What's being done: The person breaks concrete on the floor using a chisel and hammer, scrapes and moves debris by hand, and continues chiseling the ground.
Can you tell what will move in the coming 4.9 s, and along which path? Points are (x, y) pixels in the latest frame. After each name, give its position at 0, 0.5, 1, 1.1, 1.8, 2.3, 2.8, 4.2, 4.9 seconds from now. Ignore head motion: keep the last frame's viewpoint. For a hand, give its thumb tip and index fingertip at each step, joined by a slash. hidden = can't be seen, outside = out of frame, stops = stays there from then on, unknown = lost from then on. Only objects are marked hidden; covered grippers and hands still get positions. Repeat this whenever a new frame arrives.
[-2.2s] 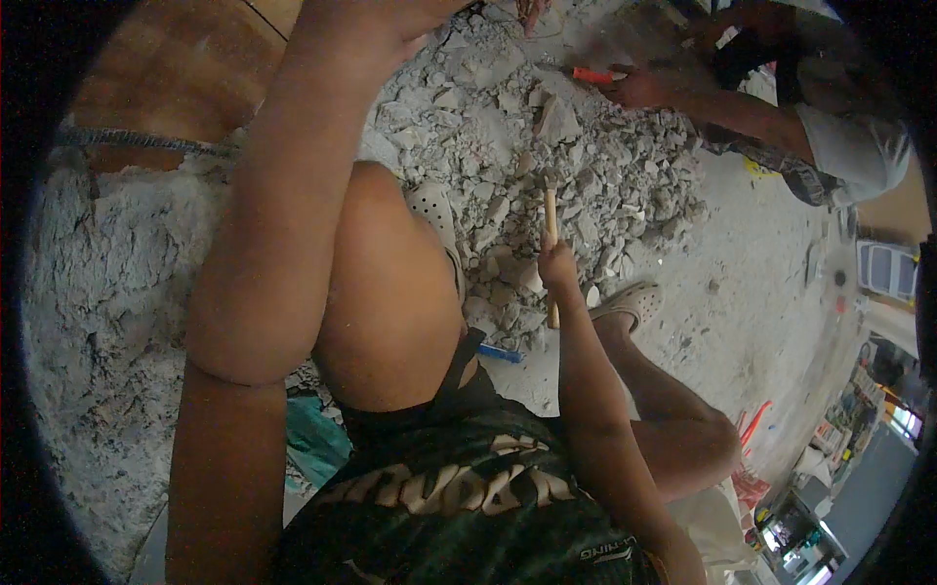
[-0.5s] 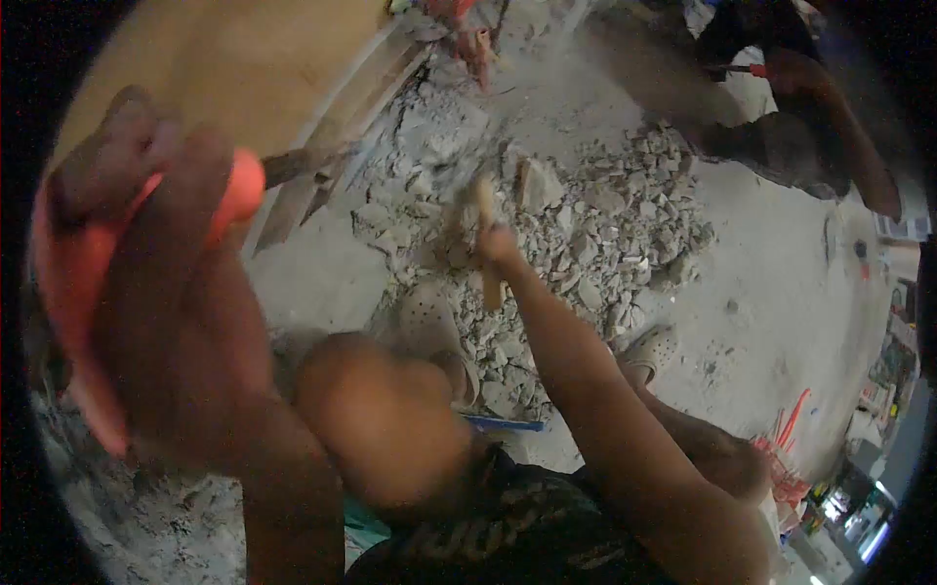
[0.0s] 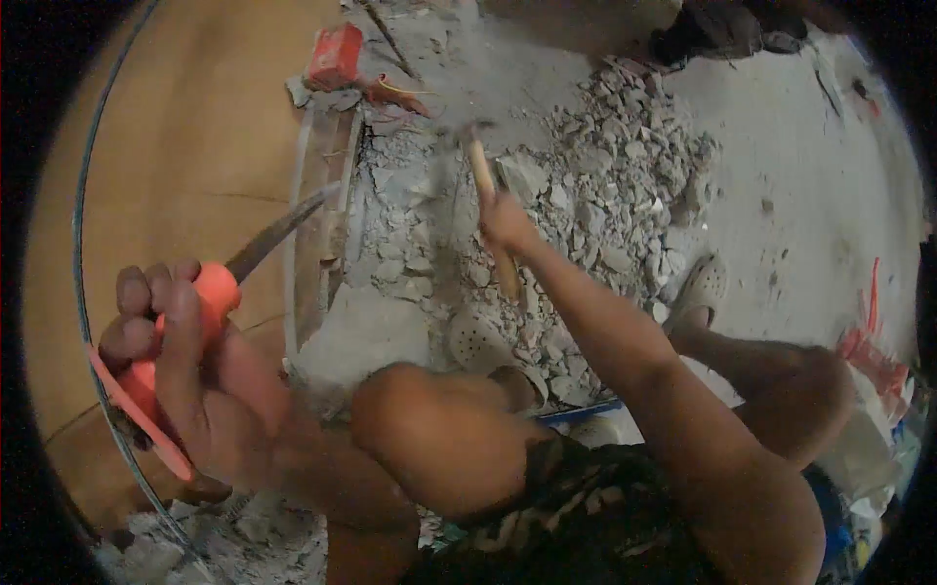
hammer with wooden handle: (488, 197) (481, 254) (514, 289) (522, 299) (530, 307) stops
chisel with orange grip and hand guard: (217, 292) (283, 158) (523, 177) (518, 155) (497, 131) (503, 141) (484, 141) (494, 149) (513, 138)
left hand: (197, 299)/(151, 317) (269, 151)/(233, 144) (542, 178)/(542, 155) (543, 162)/(537, 143) (515, 132)/(496, 118) (432, 127)/(425, 129) (393, 127)/(389, 146) (392, 156)/(382, 170) (388, 143)/(378, 157)
right hand: (475, 198)/(484, 214) (490, 275)/(488, 268) (527, 313)/(533, 306) (526, 313)/(534, 307) (483, 110)/(503, 105) (512, 111)/(522, 116) (501, 121)/(503, 110) (503, 150)/(505, 131) (506, 117)/(513, 99)

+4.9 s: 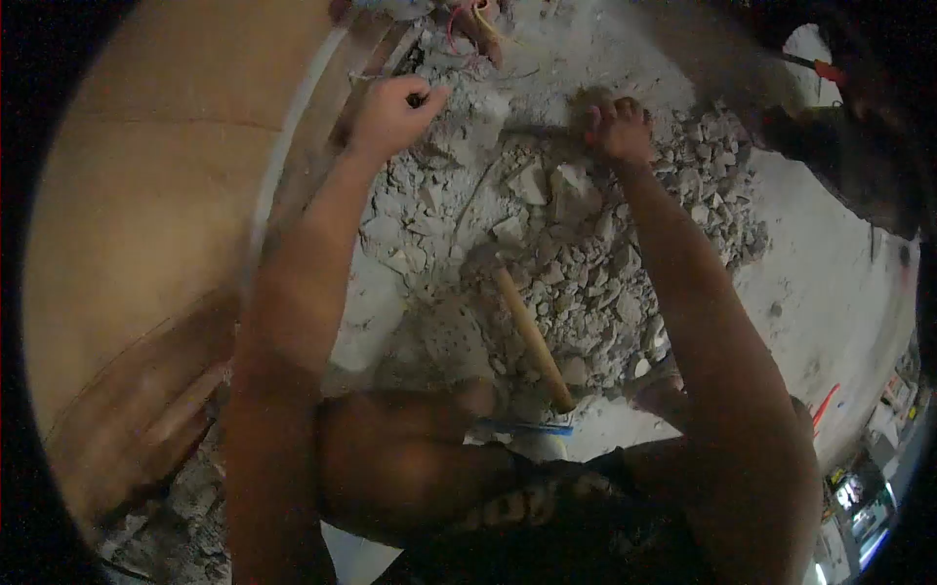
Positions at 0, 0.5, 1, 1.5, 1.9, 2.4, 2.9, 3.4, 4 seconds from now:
chisel with orange grip and hand guard: (586, 136) (571, 132) (541, 153) (661, 357) (687, 401) (637, 497) (667, 487) (656, 431) (657, 361)
large flat concrete chunk: (473, 117) (473, 117) (448, 125) (470, 122) (468, 123) (576, 225) (696, 297) stops
left hand: (450, 91)/(426, 101) (441, 108)/(418, 119) (443, 51)/(420, 71) (466, 141)/(473, 85) (481, 159)/(502, 96) (634, 279)/(636, 191) (684, 258)/(677, 181) (401, 382)/(405, 348) (469, 333)/(468, 328)
right hand: (591, 110)/(606, 94) (573, 146)/(584, 135) (550, 165)/(572, 157) (658, 381)/(683, 373) (682, 413)/(698, 428) (643, 507)/(657, 495) (662, 499)/(681, 491) (662, 452)/(684, 444) (656, 386)/(674, 382)

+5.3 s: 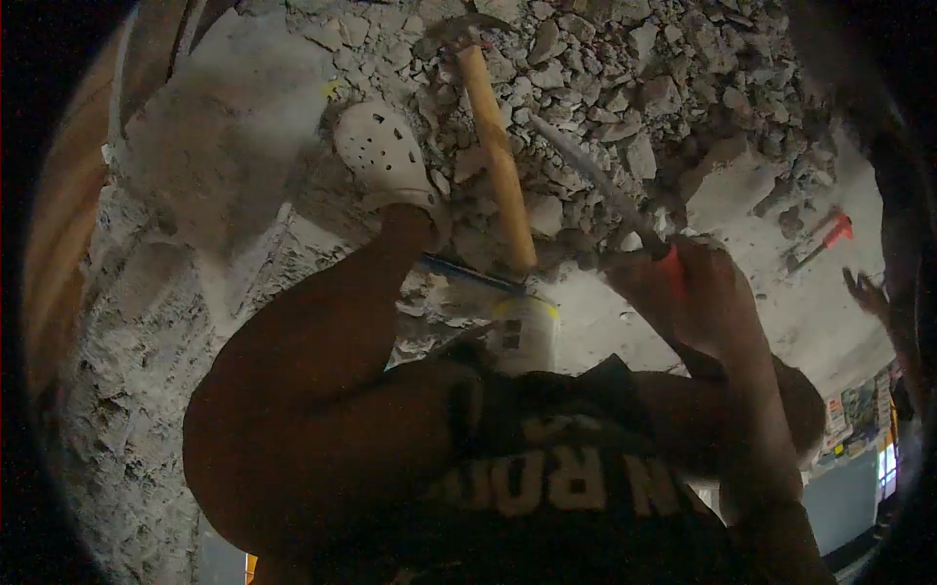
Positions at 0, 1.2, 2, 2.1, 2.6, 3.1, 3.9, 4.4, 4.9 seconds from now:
hammer with wooden handle: (493, 146) (493, 146) (495, 147) (495, 158) (584, 285) (608, 313) (595, 351) (598, 335) (593, 354)
chisel with orange grip and hand guard: (659, 252) (630, 364) outside hidden hidden hidden hidden hidden hidden
left hand: (410, 187)/(410, 180) (234, 299)/(229, 275) outside unknown
right hand: (644, 266)/(673, 271) (623, 398)/(646, 372) (492, 215)/(510, 202) (497, 226)/(513, 214) (609, 353)/(616, 329) (633, 375)/(643, 363) (614, 407)/(620, 386) (621, 394)/(627, 376) (609, 415)/(616, 405)

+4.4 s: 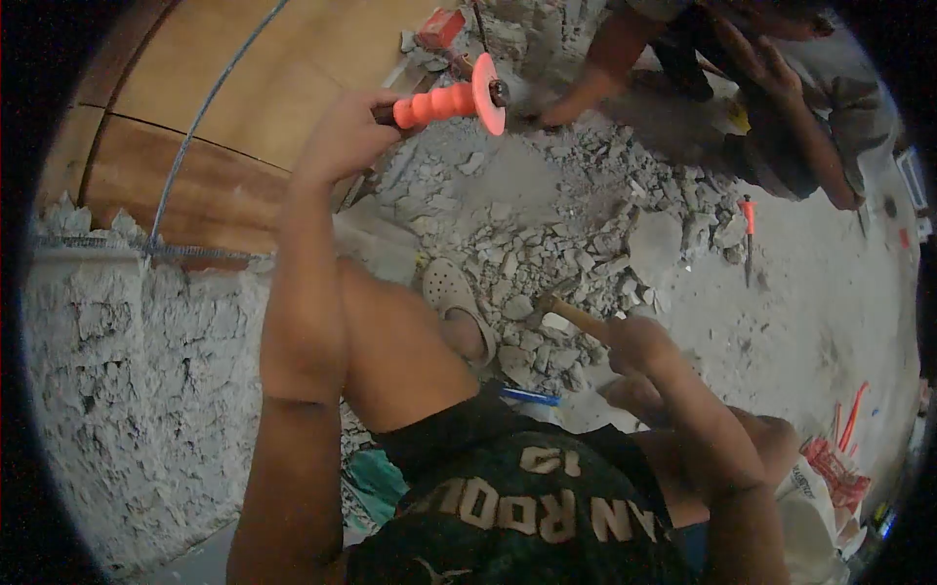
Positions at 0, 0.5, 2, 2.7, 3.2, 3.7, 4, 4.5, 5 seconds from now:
chisel with orange grip and hand guard: (407, 111) (405, 128) (415, 134) (415, 138) (417, 140) stops
left hand: (411, 125)/(417, 103) (407, 145)/(413, 123) (415, 148)/(415, 132) (421, 155)/(419, 136) (417, 158)/(421, 137) (420, 156)/(423, 136) (416, 155)/(427, 131) (418, 156)/(423, 136) (419, 157)/(420, 137)
right hand: (621, 353)/(620, 343) (622, 374)/(621, 361) unknown

